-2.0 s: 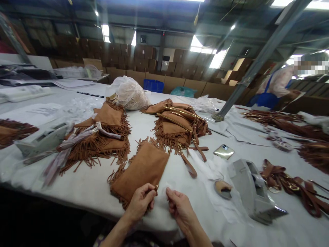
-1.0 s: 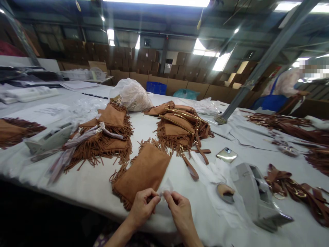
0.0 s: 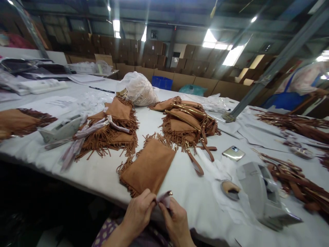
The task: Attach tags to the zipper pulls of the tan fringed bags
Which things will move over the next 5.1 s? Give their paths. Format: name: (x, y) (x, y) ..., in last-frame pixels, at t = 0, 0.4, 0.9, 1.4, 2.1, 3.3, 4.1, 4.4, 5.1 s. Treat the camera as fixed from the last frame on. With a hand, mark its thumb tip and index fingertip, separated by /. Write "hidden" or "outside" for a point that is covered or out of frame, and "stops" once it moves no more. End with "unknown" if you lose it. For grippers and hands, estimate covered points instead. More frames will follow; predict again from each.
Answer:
tan fringed suede bag: (148, 167) (148, 168) (149, 169) (149, 169) (138, 168) (134, 167) stops
small translucent plastic sleeve: (163, 199) (145, 219) (150, 222) (140, 221) (104, 227) (99, 216) (100, 210) (101, 208) (98, 213)
left hand: (153, 198)/(156, 203) (146, 203)/(151, 216) (153, 221)/(150, 224) (141, 223)/(138, 234) (108, 227)/(112, 222) (101, 208)/(99, 212) (101, 204)/(100, 209) (103, 197)/(102, 202) (102, 212)/(110, 208)
right hand: (161, 202)/(159, 205) (157, 217)/(149, 207) (153, 208)/(149, 220) (159, 200)/(155, 200) (117, 203)/(117, 218) (105, 193)/(109, 206) (105, 194)/(110, 208) (109, 193)/(112, 208) (106, 206)/(108, 198)

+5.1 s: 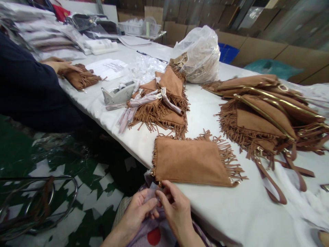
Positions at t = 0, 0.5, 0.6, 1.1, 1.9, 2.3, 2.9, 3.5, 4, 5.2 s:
tan fringed suede bag: (191, 161) (191, 162) (191, 162) (191, 162) (191, 161) (190, 161) (194, 160) (220, 163) (221, 165) (227, 171)
small translucent plastic sleeve: (152, 195) (156, 198) (155, 198) (153, 193) (154, 192) (156, 195) (175, 207) (246, 202) (254, 207) (255, 209)
left hand: (159, 199)/(162, 195) (160, 187)/(164, 187) (159, 186)/(162, 184) (155, 189)/(154, 191) (152, 179)/(154, 184) (157, 184)/(160, 185) (174, 188)/(171, 192) (243, 231)/(246, 205) (238, 209)/(244, 204) (253, 210)/(249, 209)
right hand: (159, 191)/(160, 182) (162, 186)/(158, 188) (163, 186)/(159, 187) (157, 187)/(155, 192) (158, 187)/(156, 187) (160, 186)/(156, 186) (174, 220)/(184, 186) (252, 199)/(244, 199) (262, 207)/(251, 204) (257, 208)/(248, 208)

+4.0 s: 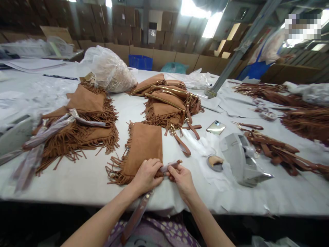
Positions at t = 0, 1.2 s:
left hand: (161, 176)/(164, 170) (168, 170)/(167, 171)

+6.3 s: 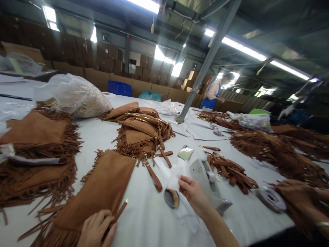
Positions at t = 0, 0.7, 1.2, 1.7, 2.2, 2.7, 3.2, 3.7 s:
tan fringed suede bag: (100, 194) (85, 218) (88, 216) (91, 219) (95, 201) (96, 203) stops
long translucent plastic sleeve: (175, 183) (145, 230) outside outside outside (148, 230) (145, 219) (136, 227)
left hand: (115, 225)/(116, 219) (142, 233)/(139, 242) (128, 231)/(130, 233) outside (120, 233)/(118, 224) (121, 228)/(124, 228) (125, 231)/(128, 230) (126, 231)/(128, 229)
right hand: (179, 180)/(177, 177) outside outside outside (144, 232)/(143, 238) (152, 213)/(153, 217) (149, 208)/(148, 210) (143, 211)/(138, 218)

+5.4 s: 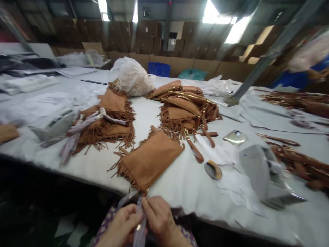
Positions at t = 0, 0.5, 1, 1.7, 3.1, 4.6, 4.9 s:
tan fringed suede bag: (151, 161) (149, 159) (149, 161) (148, 159) (149, 157) (158, 168) (155, 167)
long translucent plastic sleeve: (140, 223) (142, 210) (133, 224) (136, 223) (138, 213) (110, 223) (114, 222)
left hand: (141, 210)/(140, 217) (142, 215)/(145, 216) (135, 216)/(135, 224) (138, 202)/(142, 207) (132, 191)/(131, 198) (125, 179)/(131, 170) (116, 194)/(118, 199)
right hand: (142, 209)/(137, 202) (144, 187)/(142, 201) (141, 208)/(136, 211) (140, 198)/(137, 203) (138, 189)/(135, 192) (122, 193)/(128, 183) (125, 193)/(126, 183)

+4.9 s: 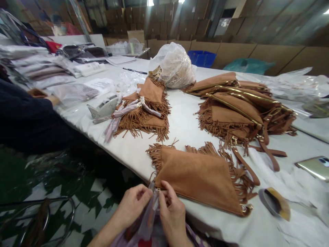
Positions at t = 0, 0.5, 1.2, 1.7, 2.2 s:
long translucent plastic sleeve: (149, 217) (157, 216) (149, 212) (152, 196) (152, 196)
left hand: (153, 190)/(154, 195) (159, 190)/(162, 193) (152, 184)/(148, 178) (155, 190)/(157, 197) (154, 190)/(155, 191)
right hand: (161, 192)/(161, 181) (162, 189)/(159, 184) (156, 187)/(153, 197) stops

